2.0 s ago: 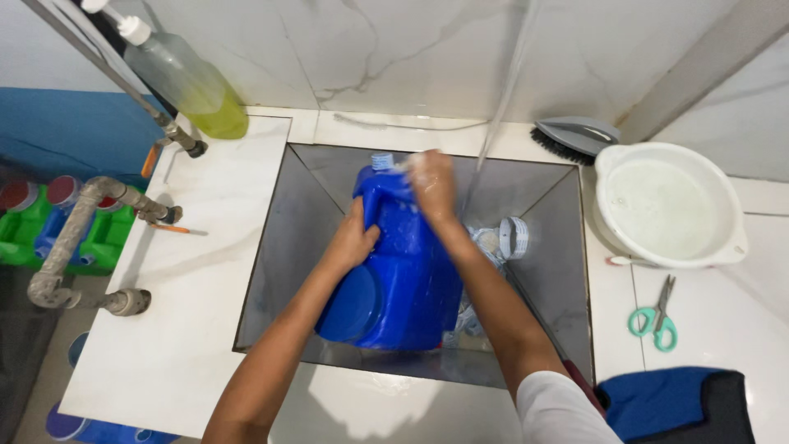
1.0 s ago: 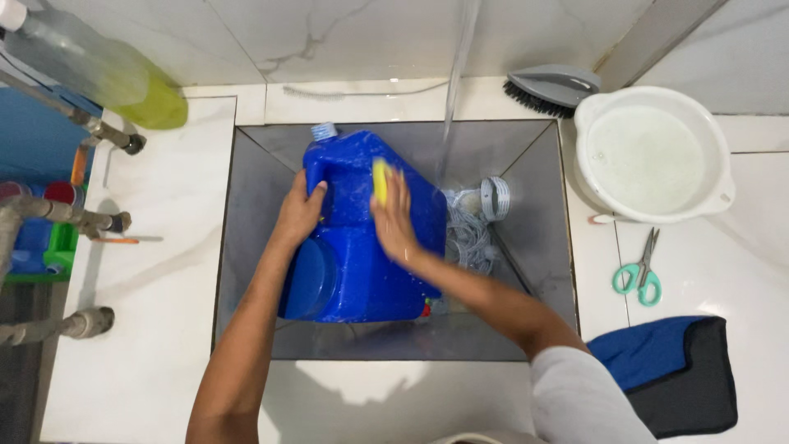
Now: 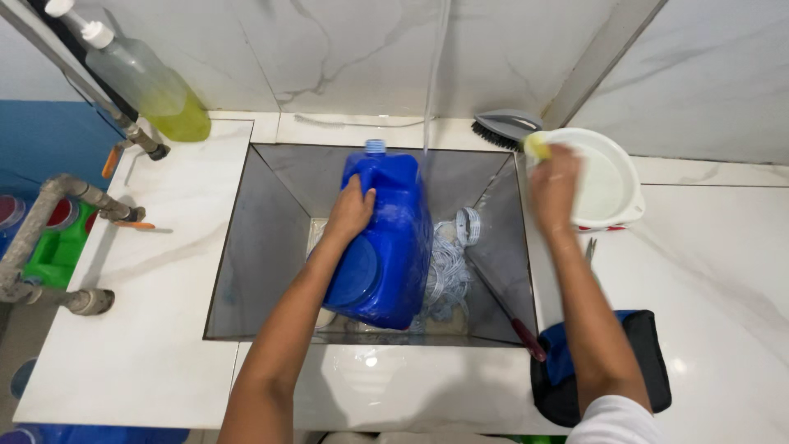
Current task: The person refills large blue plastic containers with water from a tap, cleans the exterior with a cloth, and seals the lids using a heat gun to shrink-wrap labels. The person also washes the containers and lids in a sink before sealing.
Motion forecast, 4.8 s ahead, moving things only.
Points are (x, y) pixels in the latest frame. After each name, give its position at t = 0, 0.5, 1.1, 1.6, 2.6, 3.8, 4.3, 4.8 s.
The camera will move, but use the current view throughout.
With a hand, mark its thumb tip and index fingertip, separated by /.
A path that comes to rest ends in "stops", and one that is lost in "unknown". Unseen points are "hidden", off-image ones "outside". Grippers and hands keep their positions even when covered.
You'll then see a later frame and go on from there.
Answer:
large blue plastic water container: (382, 241) (396, 242) (404, 235) (373, 239) (417, 233) (406, 243) (406, 242) (414, 237)
round blue screw lid: (351, 273) (351, 273) (351, 273) (351, 273) (465, 182) (427, 213) (376, 148) (355, 142)
yellow sponge: (536, 147) (582, 177) stops
left hand: (375, 185)/(363, 176) (415, 195)/(411, 168) (410, 171)/(393, 166) (357, 216)/(342, 203) (440, 212)/(429, 202) (398, 216)/(394, 208) (406, 228)/(399, 218) (431, 211)/(424, 192)
right hand: (535, 173)/(539, 153) (411, 137)/(403, 144) (423, 132)/(417, 142) (425, 126)/(420, 138) (435, 165)/(475, 140) (448, 215)/(432, 162) (428, 133)/(428, 110) (427, 113)/(425, 113)

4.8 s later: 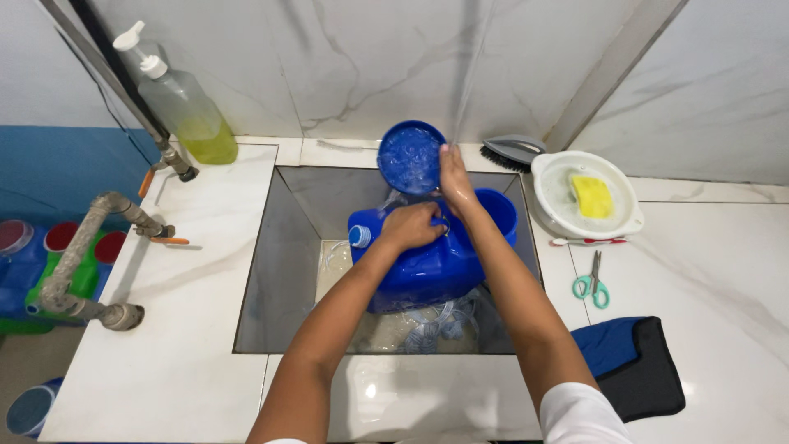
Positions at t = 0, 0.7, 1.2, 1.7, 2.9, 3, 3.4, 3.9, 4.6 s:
large blue plastic water container: (429, 255) (406, 251) (410, 258) (403, 258) (404, 251) (406, 251) (416, 248) (414, 249) (395, 163)
round blue screw lid: (413, 158) (572, 285) (560, 283) stops
left hand: (445, 230)/(437, 213) (413, 221)/(402, 204) (422, 228)/(404, 243) (406, 239)/(391, 237) (402, 229)/(387, 219) (400, 228)/(384, 217) (416, 216)/(404, 208) (431, 196)/(420, 211) (276, 226)/(311, 232)
right hand: (442, 141)/(438, 141) (575, 267)/(579, 261) (428, 160)/(422, 166) (435, 152)/(425, 161) (433, 256)/(452, 240) (440, 258)/(457, 241) (438, 171)/(431, 180) (431, 220)/(438, 186) (442, 74)/(464, 38)

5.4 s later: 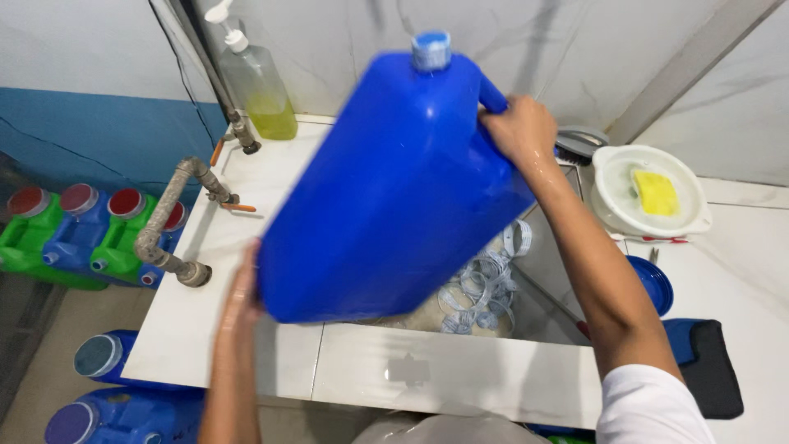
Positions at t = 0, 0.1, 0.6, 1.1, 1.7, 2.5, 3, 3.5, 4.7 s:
large blue plastic water container: (388, 197) (373, 156) (368, 154) (373, 138) (466, 164) (582, 179) (559, 181) (528, 185) (513, 185)
orange valve lever: (240, 207) (240, 207) (240, 207) (240, 207) (240, 207) (219, 191) (202, 188) (203, 187) (221, 195)
left hand: (251, 235)/(276, 239) (205, 221)/(233, 221) (204, 216)/(233, 217) (208, 201)/(236, 203) (346, 95)/(354, 77) (187, 162)/(193, 159) (217, 176)/(173, 165) (220, 177)/(173, 155) (241, 195)/(201, 163)
right hand: (485, 105)/(503, 105) (501, 82)/(516, 83) (497, 69)/(513, 71) (510, 50)/(526, 54) (509, 180)/(503, 168) (480, 220)/(473, 208) (480, 223)/(471, 210) (479, 222)/(469, 210) (481, 215)/(469, 203)

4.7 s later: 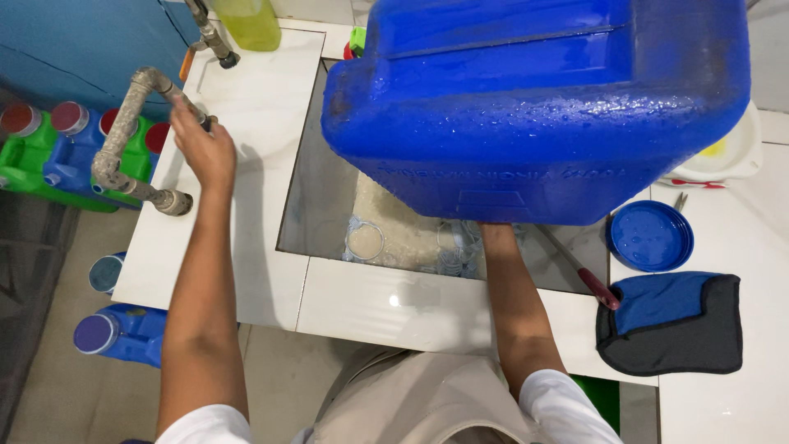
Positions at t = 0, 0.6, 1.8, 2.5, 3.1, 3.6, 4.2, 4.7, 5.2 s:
large blue plastic water container: (530, 111) (556, 57) (510, 45) outside outside outside outside outside outside
round blue screw lid: (650, 236) (650, 236) (650, 236) (650, 236) (650, 236) (650, 236) (650, 236) (660, 227) (530, 74)
orange valve lever: (191, 113) (224, 127) stops
left hand: (220, 115)/(169, 75) (273, 69)/(292, 47) (422, 140)/(409, 85) (722, 229)/(703, 158) outside outside/(768, 360) outside/(779, 383) (611, 240)/(622, 233) (525, 112)/(531, 109)
right hand: (490, 146)/(478, 132) (523, 97)/(506, 79) (616, 151)/(610, 145) outside outside outside outside (707, 441)/(720, 436) (584, 207)/(587, 189)

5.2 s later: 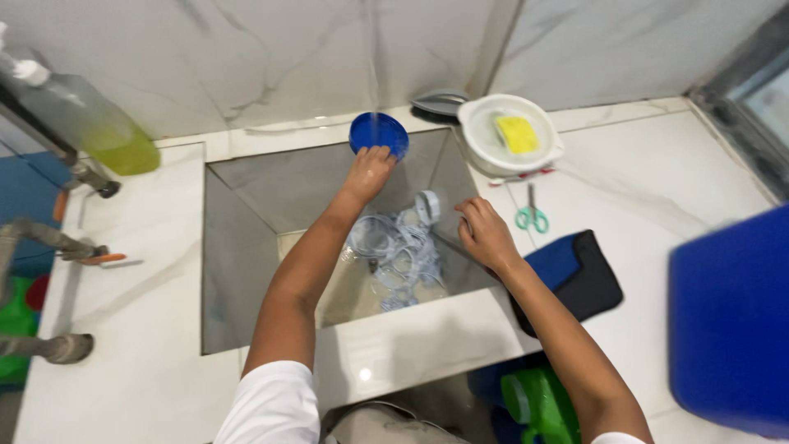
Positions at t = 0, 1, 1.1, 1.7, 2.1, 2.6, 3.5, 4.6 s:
round blue screw lid: (378, 137) (448, 217) (491, 224) outside outside outside outside outside
left hand: (392, 165)/(397, 161) (450, 200)/(444, 206) (488, 216)/(484, 221) outside outside outside outside outside
right hand: (464, 224)/(459, 210) (533, 284)/(532, 273) (576, 325)/(575, 312) outside outside outside outside outside

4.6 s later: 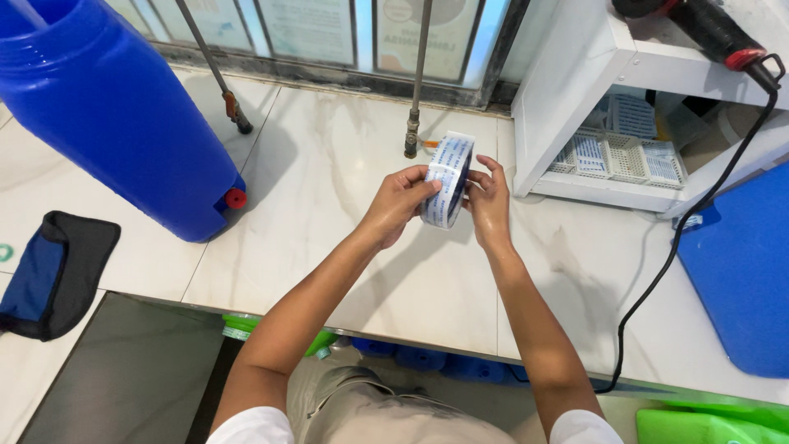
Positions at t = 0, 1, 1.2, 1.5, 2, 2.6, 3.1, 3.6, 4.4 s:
round blue screw lid: (454, 183) (456, 167) (443, 160) (432, 158) (399, 146) (344, 140) (332, 136) (331, 126) (364, 156)
printed shrink-wrap seal band: (445, 180) (456, 167) (448, 158) (439, 156) (404, 142) (348, 135) (336, 131) (328, 141) (341, 156)
red and black heat gun: (688, 15) (688, 15) outside outside (645, 128) (466, 224) (452, 232) (454, 234) (486, 219)
left hand: (437, 183)/(446, 178) (454, 160)/(458, 158) (446, 144)/(447, 146) (435, 143)/(440, 142) (396, 129)/(399, 129) (339, 125)/(338, 123) (320, 121)/(321, 122) (292, 117)/(299, 117) (334, 145)/(344, 138)
right hand: (471, 188)/(475, 161) (614, 63)/(639, 28) (636, 43)/(702, 3) (658, 28)/(692, 8) (603, 189)/(594, 168) (451, 259)/(450, 247) (444, 265)/(442, 255) (450, 269)/(444, 257) (489, 249)/(474, 243)

